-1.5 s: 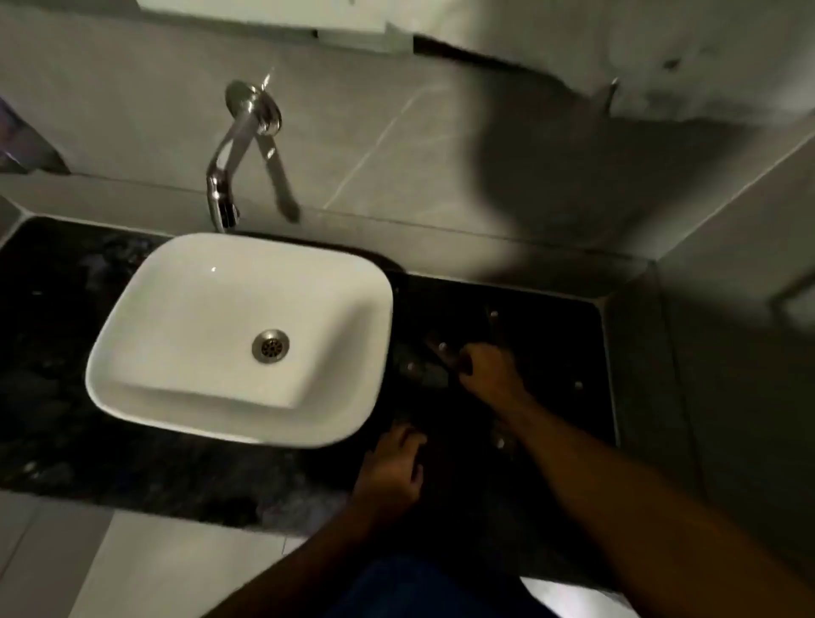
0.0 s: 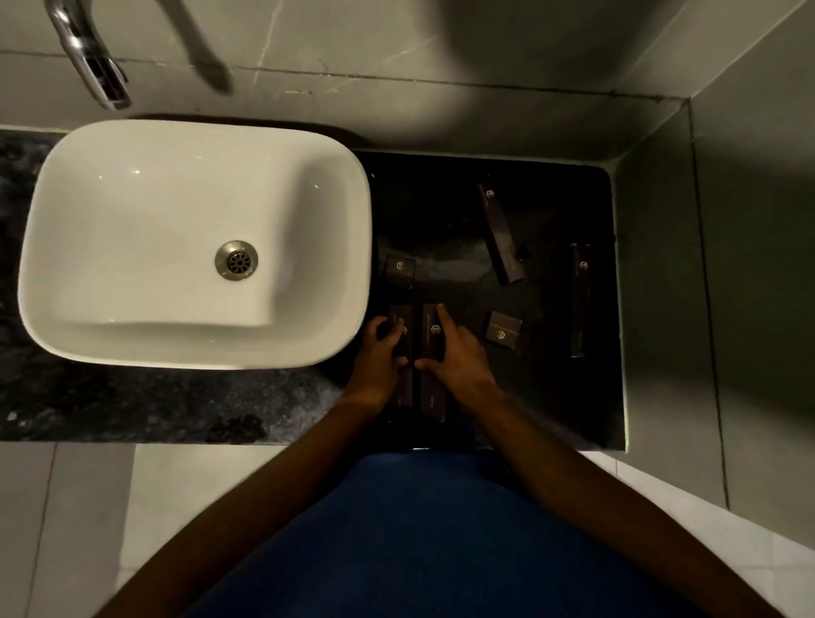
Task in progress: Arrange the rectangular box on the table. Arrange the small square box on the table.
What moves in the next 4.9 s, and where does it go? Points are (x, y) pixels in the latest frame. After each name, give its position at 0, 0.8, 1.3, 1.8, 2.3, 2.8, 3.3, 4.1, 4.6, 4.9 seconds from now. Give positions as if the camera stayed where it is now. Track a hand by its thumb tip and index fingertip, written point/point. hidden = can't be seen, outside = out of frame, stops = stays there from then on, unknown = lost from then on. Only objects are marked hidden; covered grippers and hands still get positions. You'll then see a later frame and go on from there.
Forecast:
slim brown rectangular box: (500, 232) (500, 232) (482, 207) (533, 386) (518, 368) stops
slim brown rectangular box: (581, 299) (584, 292) (590, 339) (571, 381) (550, 373) stops
small square brown box: (503, 330) (503, 330) (503, 330) (503, 330) (503, 330) (503, 330) (503, 330) (446, 269) stops
left hand: (398, 360)/(398, 323) (502, 244)/(480, 225) (492, 227)/(471, 219) (546, 404)/(534, 381) (524, 372)/(510, 349) (523, 372)/(508, 344) (476, 337)/(466, 321) (421, 277)/(399, 241) stops
right hand: (416, 366)/(441, 304) (575, 299)/(590, 294) (569, 355)/(580, 348) (557, 391)/(569, 378) (542, 381)/(550, 368) (541, 377)/(550, 366) (550, 347)/(559, 346) (463, 289)/(443, 260) (446, 291)/(450, 253) (449, 293)/(447, 249)

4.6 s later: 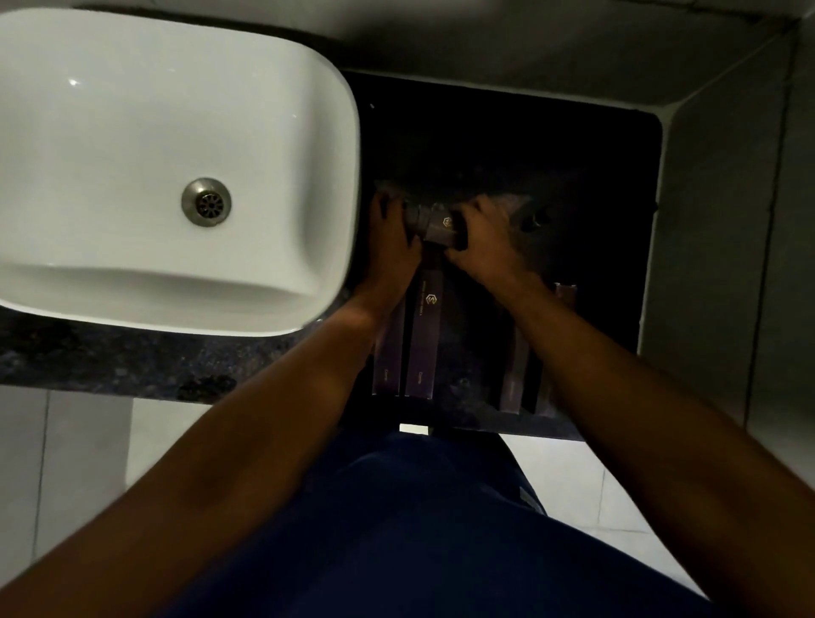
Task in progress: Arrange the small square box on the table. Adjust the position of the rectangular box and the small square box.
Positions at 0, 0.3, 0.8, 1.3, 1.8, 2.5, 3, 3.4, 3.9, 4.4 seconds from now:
slim brown rectangular box: (518, 352) (518, 352) (518, 352) (518, 352) (518, 352) (522, 335) stops
small dark bottle: hidden hidden (637, 248) (572, 237) (561, 236) stops
left hand: (412, 241)/(397, 197) (415, 243)/(396, 194) (539, 246)/(536, 194) (533, 243)/(540, 219) (543, 252)/(541, 208) (528, 339)/(517, 303) (530, 333)/(506, 299) (377, 346)/(358, 332) (387, 341)/(375, 309) (419, 264)/(407, 220)
right hand: (447, 255)/(456, 211) (450, 258)/(453, 205) (611, 241)/(649, 229) (559, 246)/(568, 228) (579, 255)/(602, 219) (536, 349)/(562, 318) (543, 352)/(583, 319) (492, 344)/(498, 330) (420, 353)/(436, 307) (455, 254)/(482, 217)

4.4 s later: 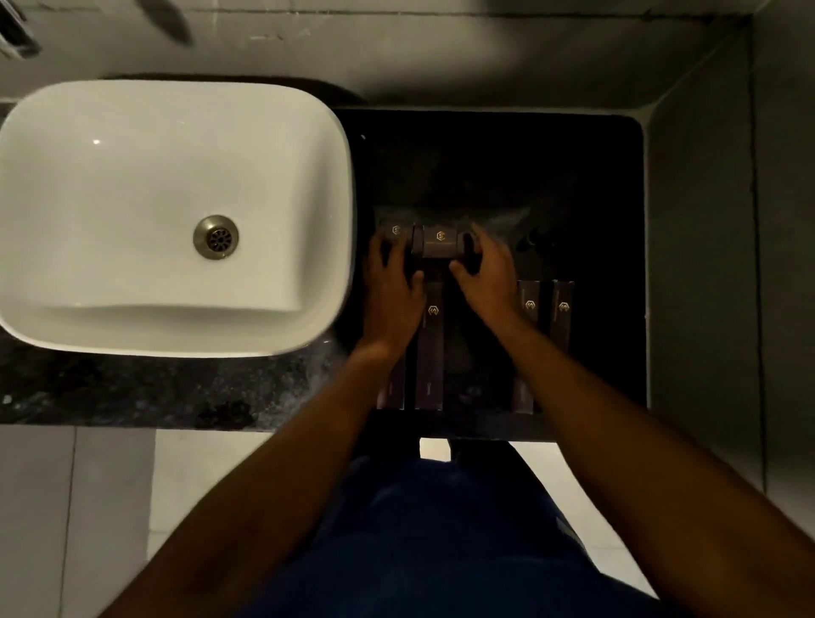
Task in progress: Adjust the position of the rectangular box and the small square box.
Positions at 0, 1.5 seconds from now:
small dark bottle: (554, 241) (572, 236)
left hand: (418, 276)/(402, 235) (537, 254)/(529, 198)
right hand: (452, 265)/(475, 227) (552, 255)/(566, 226)

